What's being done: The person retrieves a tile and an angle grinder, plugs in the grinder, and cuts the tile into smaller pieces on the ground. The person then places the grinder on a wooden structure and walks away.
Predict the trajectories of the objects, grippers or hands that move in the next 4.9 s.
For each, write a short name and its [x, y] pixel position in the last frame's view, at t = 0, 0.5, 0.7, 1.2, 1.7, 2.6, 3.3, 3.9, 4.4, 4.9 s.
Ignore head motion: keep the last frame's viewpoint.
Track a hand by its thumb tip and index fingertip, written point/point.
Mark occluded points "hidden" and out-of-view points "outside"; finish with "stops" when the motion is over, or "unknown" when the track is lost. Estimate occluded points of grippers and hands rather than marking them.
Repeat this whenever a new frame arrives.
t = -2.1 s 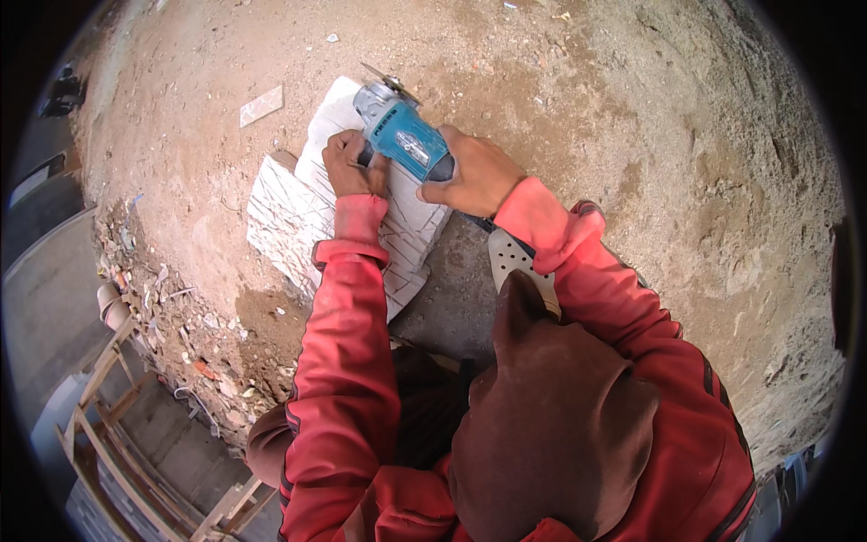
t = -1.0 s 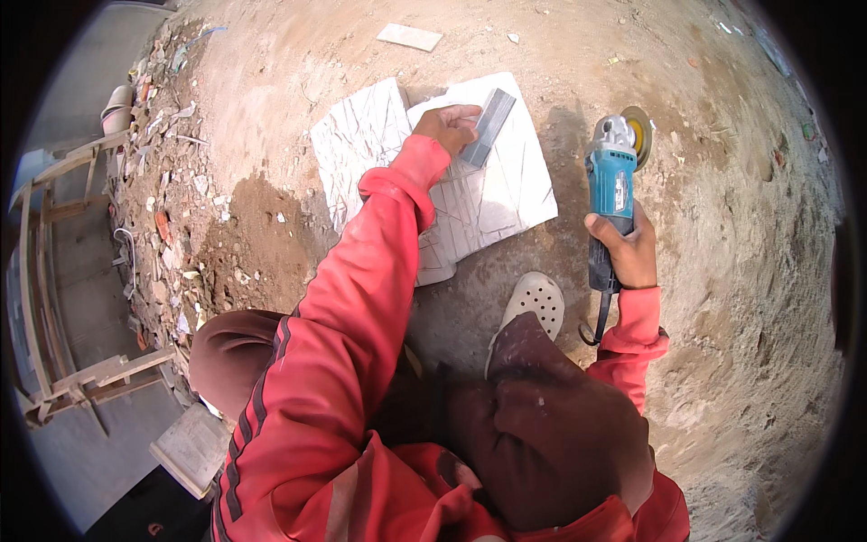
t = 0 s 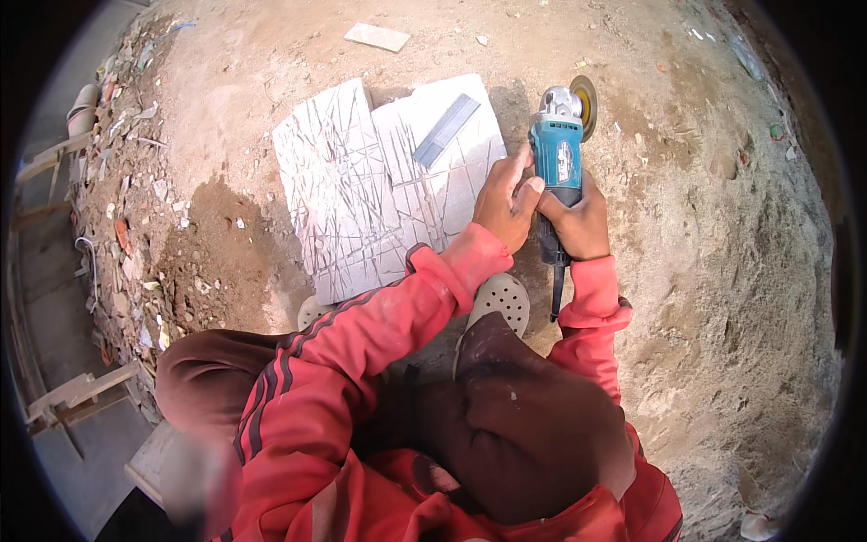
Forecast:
teal angle grinder: [558, 163] [558, 159] [572, 154] [771, 232] hidden hidden hidden hidden hidden hidden
narrow cut tile strip: [446, 131] [446, 131] [449, 105] outside hidden hidden hidden hidden outside hidden
left hand: [536, 185]/[527, 148] [513, 163]/[514, 129] [445, 134]/[430, 110] outside unknown
right hand: [538, 191]/[555, 171] [534, 190]/[553, 173] [547, 178]/[565, 166] [754, 283]/[757, 258] unknown

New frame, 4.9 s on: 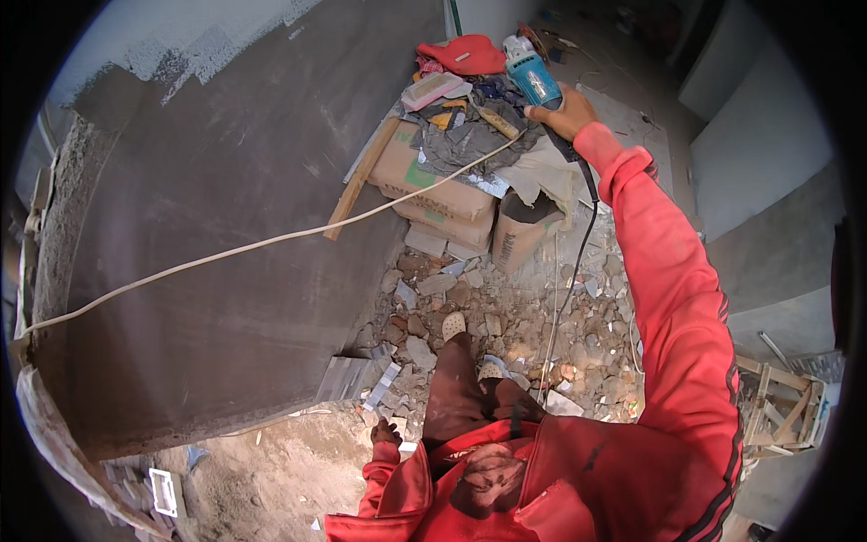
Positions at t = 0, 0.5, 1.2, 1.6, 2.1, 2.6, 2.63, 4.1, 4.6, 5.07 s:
teal angle grinder: [534, 80] [445, 42] [456, 57] [516, 81] hidden hidden hidden hidden hidden hidden
narrow cut tile strip: hidden hidden [353, 302] [433, 351] [534, 405] [593, 458] [593, 461] [576, 499] [575, 403] [536, 357]
cream extension socket with cord: [500, 508] [500, 508] [500, 508] [500, 508] [500, 508] [500, 508] [500, 508] [537, 492] [555, 399] [498, 368]
left hand: [380, 415]/[382, 420] [351, 343]/[353, 351] [352, 301]/[356, 309] [401, 314]/[400, 324] [536, 407]/[524, 412] [591, 465]/[586, 459] [591, 468]/[587, 463] [573, 502]/[573, 496] [575, 409]/[570, 403] [542, 363]/[540, 362]
right hand: [530, 110]/[547, 92] [455, 57]/[461, 38] [465, 67]/[471, 50] [549, 224]/[562, 212] [556, 536]/[553, 539] [532, 536]/[530, 538] [534, 533]/[532, 535] [577, 500]/[574, 497] [578, 404]/[574, 404] [547, 362]/[553, 361]

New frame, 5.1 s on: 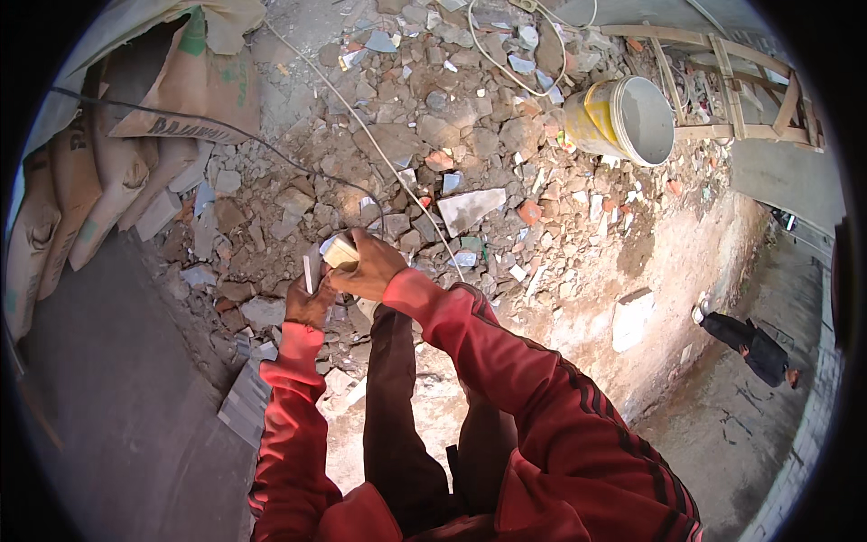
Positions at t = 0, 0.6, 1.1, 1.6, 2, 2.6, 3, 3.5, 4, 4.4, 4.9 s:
narrow cut tile strip: [310, 274] [254, 296] [93, 346] [254, 474] outside outside outside outside hidden hidden hidden
cream extension socket with cord: [340, 253] [443, 213] [337, 57] [332, 198] [318, 203] [318, 203] hidden hidden hidden hidden hidden
left hand: [333, 275]/[332, 267] [272, 290]/[275, 293] [96, 332]/[98, 327] [254, 469]/[267, 461] outside outside outside outside outside unknown
right hand: [332, 276]/[355, 244] [407, 184]/[402, 204] [182, 92]/[195, 91] [241, 270]/[256, 270] [339, 522]/[333, 494] outside outside outside unknown

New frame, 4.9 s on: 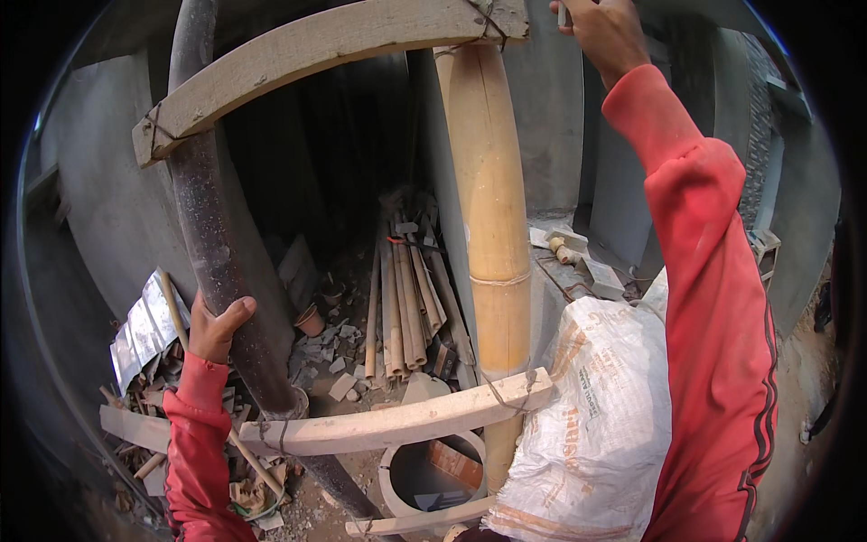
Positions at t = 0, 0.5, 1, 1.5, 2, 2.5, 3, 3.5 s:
left hand: [248, 301]/[235, 273] [243, 186]/[223, 181] [256, 215]/[238, 213] [207, 13]/[209, 36] unknown

